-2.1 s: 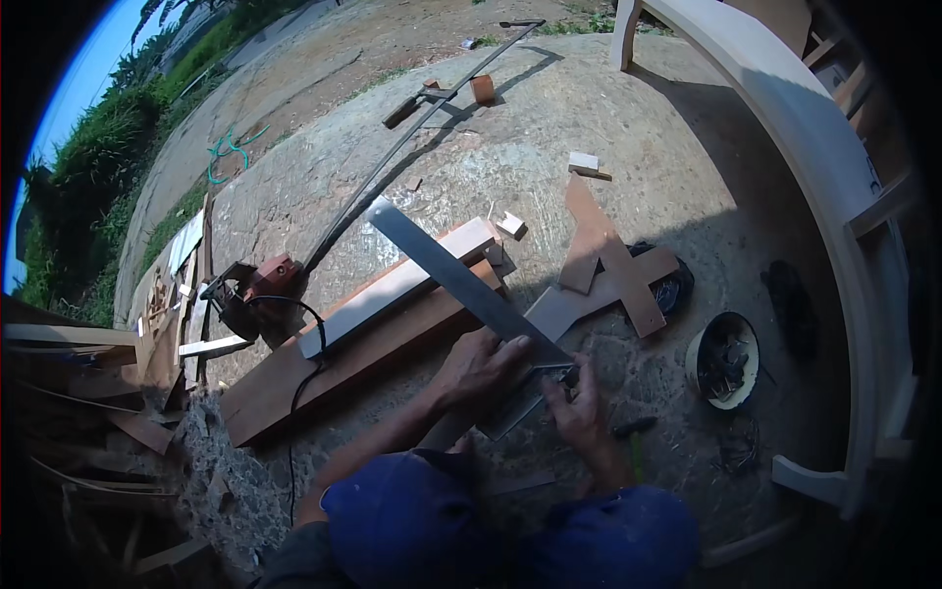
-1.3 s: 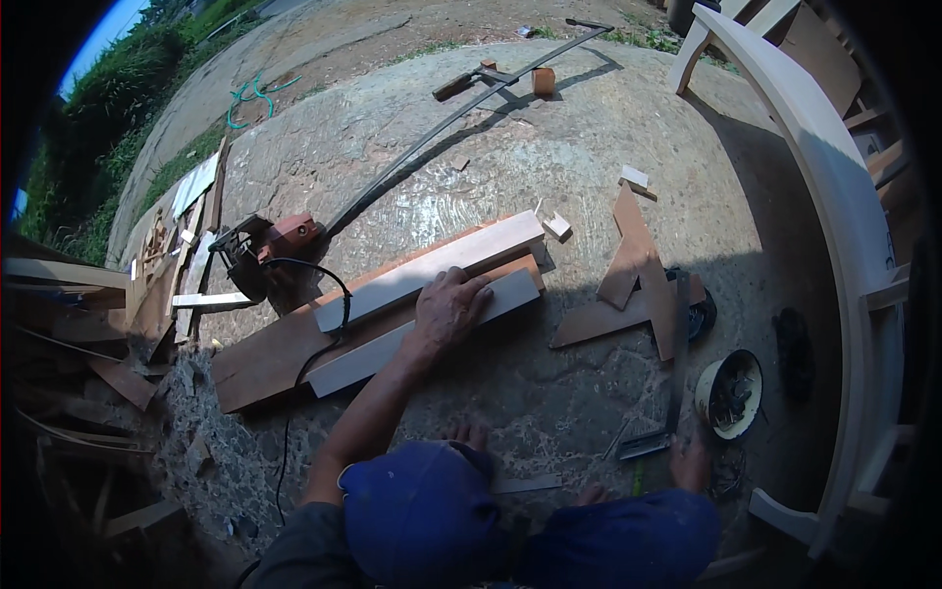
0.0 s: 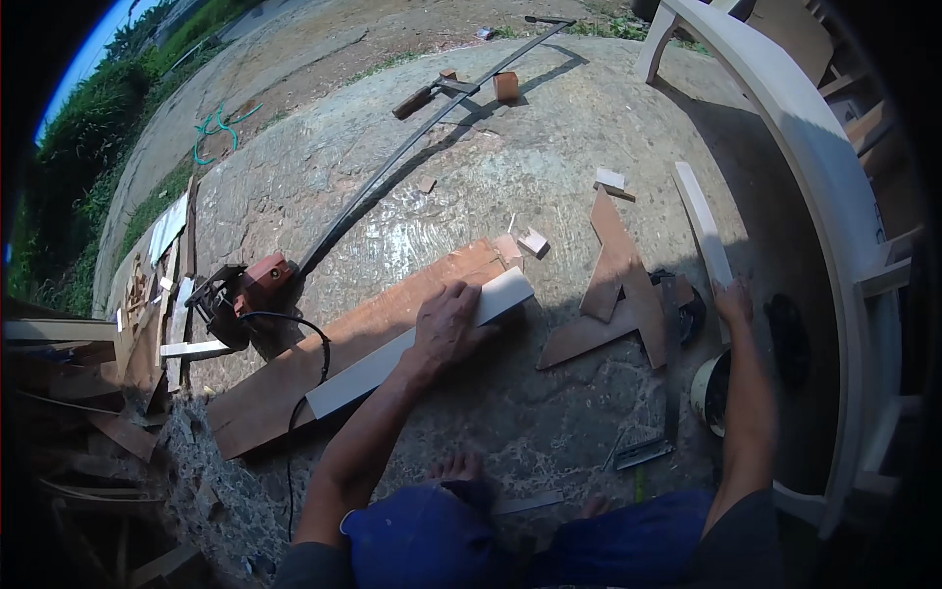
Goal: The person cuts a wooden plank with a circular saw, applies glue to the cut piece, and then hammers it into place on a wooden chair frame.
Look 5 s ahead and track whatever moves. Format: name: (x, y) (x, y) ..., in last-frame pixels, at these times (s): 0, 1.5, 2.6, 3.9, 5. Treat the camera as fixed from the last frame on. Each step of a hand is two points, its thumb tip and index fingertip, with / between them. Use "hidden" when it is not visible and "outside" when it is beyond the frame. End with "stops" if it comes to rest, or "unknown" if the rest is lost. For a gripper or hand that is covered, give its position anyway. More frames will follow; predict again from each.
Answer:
pale wooden plank: (415, 348) (445, 304) (446, 295) (445, 296) (422, 313)
cross-shaped plywood saw guide: (624, 283) (591, 282) (439, 306) (440, 307) (457, 293)
left hand: (494, 330)/(478, 291) (370, 360)/(356, 326) (417, 339)/(384, 322) (416, 337)/(386, 323) (430, 327)/(398, 314)
right hand: (715, 281)/(732, 285) (621, 347)/(646, 308) (481, 365)/(494, 343) (482, 365)/(495, 345) (513, 356)/(515, 342)

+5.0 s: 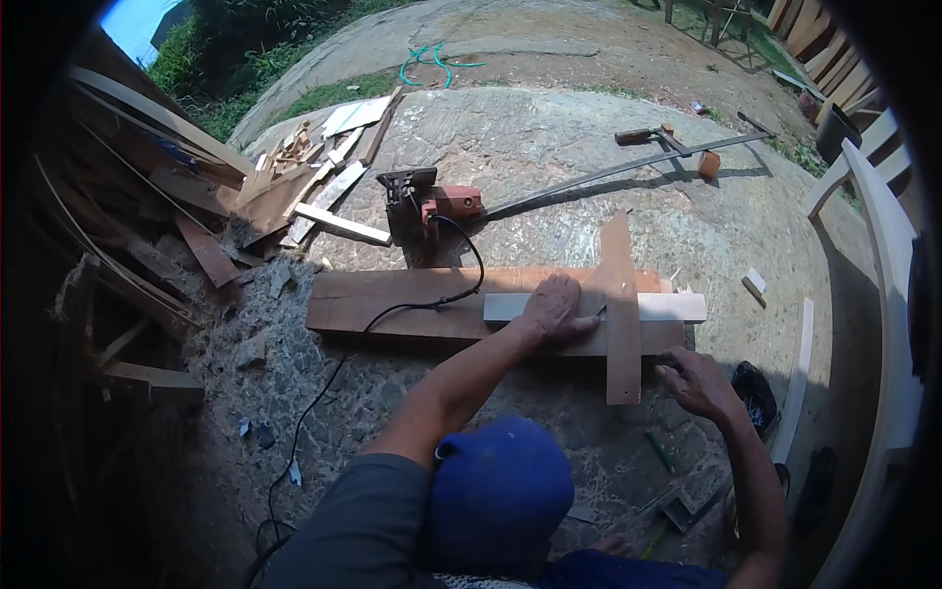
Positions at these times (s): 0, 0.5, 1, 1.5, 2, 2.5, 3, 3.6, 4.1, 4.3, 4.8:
pale wooden plank: (592, 308) (623, 316) (600, 301) (602, 301) (605, 303) (611, 309) (600, 324) (553, 349) (593, 341) (591, 330) (598, 321)
cross-shaped plywood saw guide: (620, 309) (637, 321) (603, 313) (607, 312) (604, 313) (620, 317) (632, 298) (641, 267) (644, 357) (637, 339) (624, 316)
red circular saw: (430, 206) (430, 206) (430, 206) (430, 206) (430, 206) (430, 206) (430, 206) (449, 221) (445, 145) (496, 110) (778, 253)
left hand: (593, 322)/(570, 298) (602, 334)/(581, 310) (563, 318)/(545, 294) (565, 319)/(547, 294) (566, 319)/(547, 296) (588, 328)/(564, 306) (606, 339)/(588, 314) (627, 353)/(617, 326) (618, 346)/(606, 321) (608, 347)/(591, 319) (596, 334)/(571, 309)
right hand: (662, 372)/(663, 364) (651, 362)/(659, 372) (621, 351)/(605, 369) (623, 351)/(611, 372) (617, 352)/(606, 371) (630, 360)/(620, 385) (482, 309)/(482, 299) (462, 277)/(465, 275) (448, 202)/(439, 201) (482, 162)/(463, 140) (770, 340)/(780, 315)

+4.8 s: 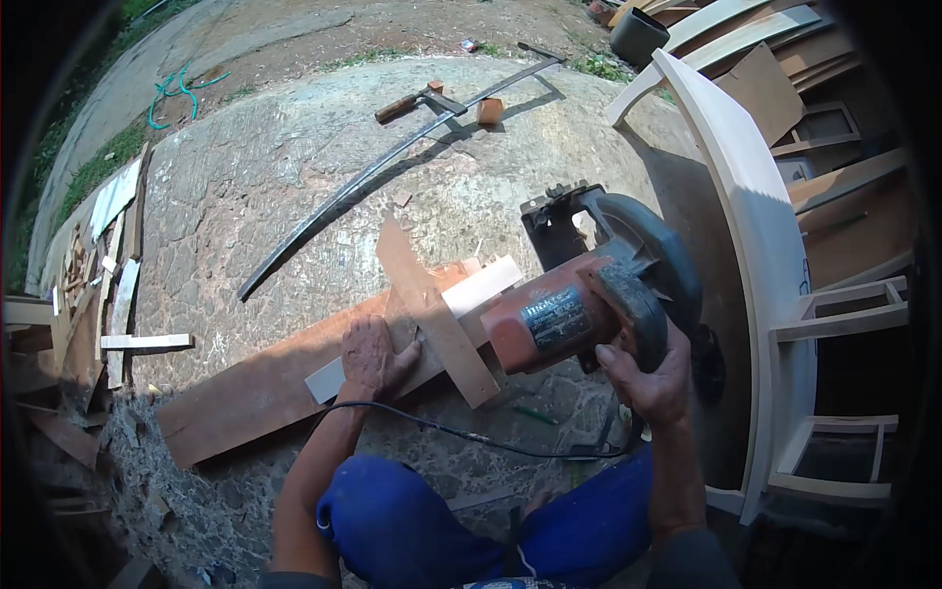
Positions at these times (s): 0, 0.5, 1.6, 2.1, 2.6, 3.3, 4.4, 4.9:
pale wooden plank: (412, 331) (409, 324) (413, 333) (412, 336) (416, 335) (406, 337) (391, 342) (396, 340)
cross-shaped plywood saw guide: (436, 315) (428, 316) (433, 307) (434, 306) (434, 304) (436, 298) (434, 295) (433, 291)
red circular saw: (596, 294) (570, 382) (516, 375) (511, 375) (511, 373) (494, 355) (488, 349) (485, 333)
right hand: (602, 350)/(609, 313) (565, 428)/(568, 405) (521, 428)/(529, 414) (523, 429)/(532, 417) (524, 432)/(533, 417) (523, 406)/(529, 387) (522, 392)/(529, 371) (513, 378)/(518, 358)

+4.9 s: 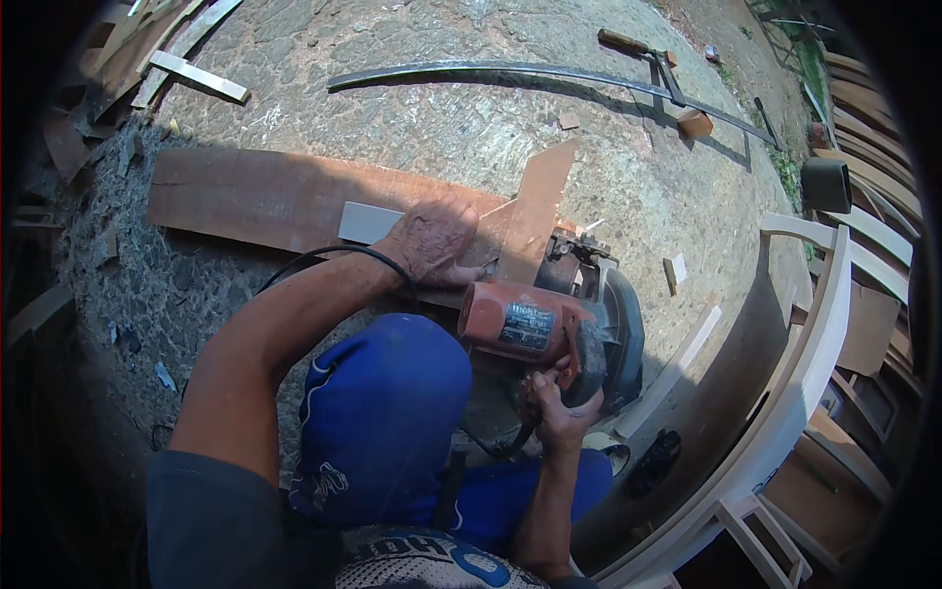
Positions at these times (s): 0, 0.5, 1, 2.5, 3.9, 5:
pale wooden plank: (456, 243) (460, 245) (456, 239) (487, 250) (475, 245) (526, 249)
cross-shaped plywood saw guide: (530, 228) (522, 236) (531, 195) (570, 281) (497, 249) (423, 315)
red circular saw: (559, 324) (565, 305) (581, 251) outside (273, 67) (273, 67)
small pale wood offcut: hidden hidden hidden hidden (598, 270) (728, 244)
left hand: (480, 274)/(457, 229) (483, 275)/(454, 232) (477, 269)/(457, 228) (510, 272)/(513, 258) (461, 272)/(447, 228) (387, 344)/(380, 299)
right hand: (541, 376)/(558, 361) (547, 354)/(565, 338) (568, 297)/(584, 285) (284, 64)/(247, 47) (591, 286)/(598, 267) (641, 259)/(626, 247)

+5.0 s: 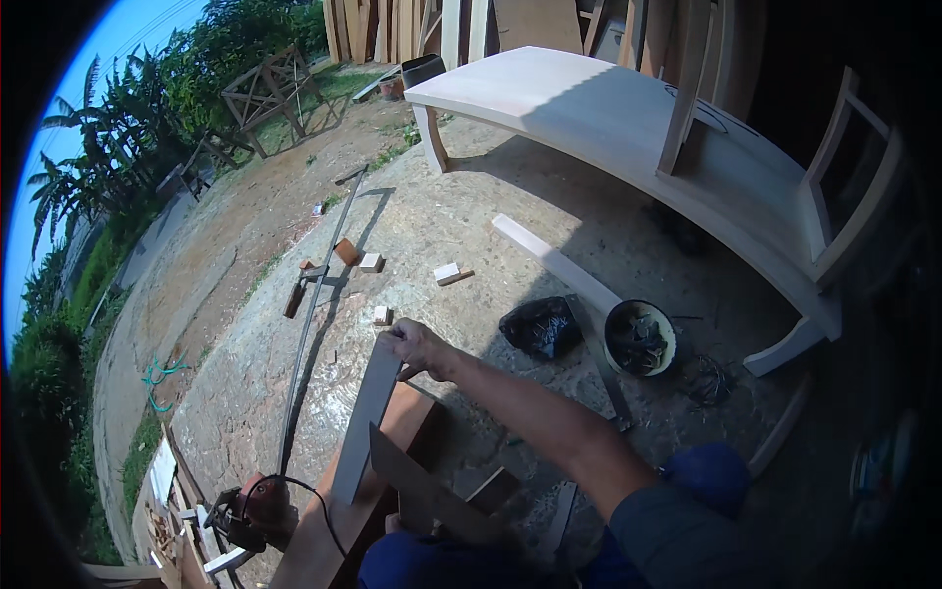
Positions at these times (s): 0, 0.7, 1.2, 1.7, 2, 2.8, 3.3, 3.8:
pale wooden plank: (367, 417) (537, 236) (677, 206) (713, 273) (774, 246) (751, 300) (743, 342) (730, 355)
cross-shaped plywood saw guide: (434, 493) (527, 388) stops
left hand: (431, 526)/(403, 517) (424, 350)/(367, 291) (470, 128)/(446, 111) (676, 195)/(668, 175) (771, 260)/(763, 253) (755, 312)/(750, 307) (754, 348)/(743, 341) (745, 364)/(735, 359)
right hand: (378, 338)/(384, 341) (523, 77)/(519, 80) (729, 57)/(725, 52) (836, 179)/(836, 165) (776, 400)/(781, 389) (667, 509)/(667, 502) (681, 491)/(683, 482) (702, 482)/(704, 475)

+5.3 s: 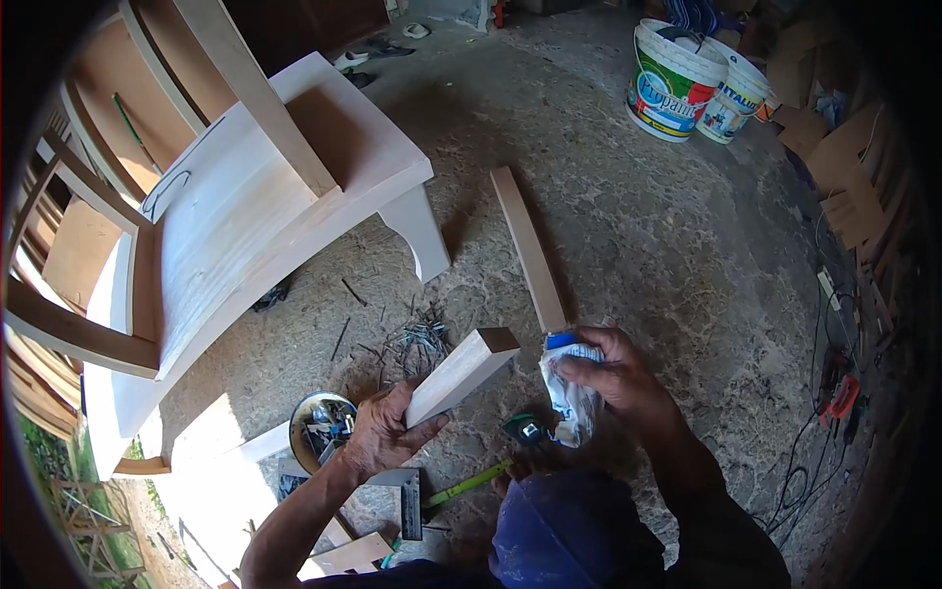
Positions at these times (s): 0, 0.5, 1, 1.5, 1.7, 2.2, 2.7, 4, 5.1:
pale wooden plank: (442, 387) (445, 409) (449, 407) (448, 406) (448, 407) (442, 365) (356, 335) (368, 350) (276, 416)
white and blue glue pouch: (571, 389) (555, 383) (557, 378) (554, 371) (561, 373) (645, 408) hidden hidden (625, 477)
left hand: (441, 424)/(435, 390) (448, 440)/(441, 398) (451, 437)/(447, 395) (451, 438)/(444, 397) (451, 438)/(444, 397) (454, 412)/(444, 372) (389, 353)/(352, 299) (390, 363)/(351, 305) (223, 417)/(232, 401)
right hand: (560, 364)/(548, 358) (531, 364)/(517, 359) (534, 367)/(517, 358) (530, 362)/(512, 356) (531, 362)/(520, 362) (630, 393)/(637, 379) (483, 374)/(449, 310) (440, 434)/(355, 401) (416, 410)/(434, 252)

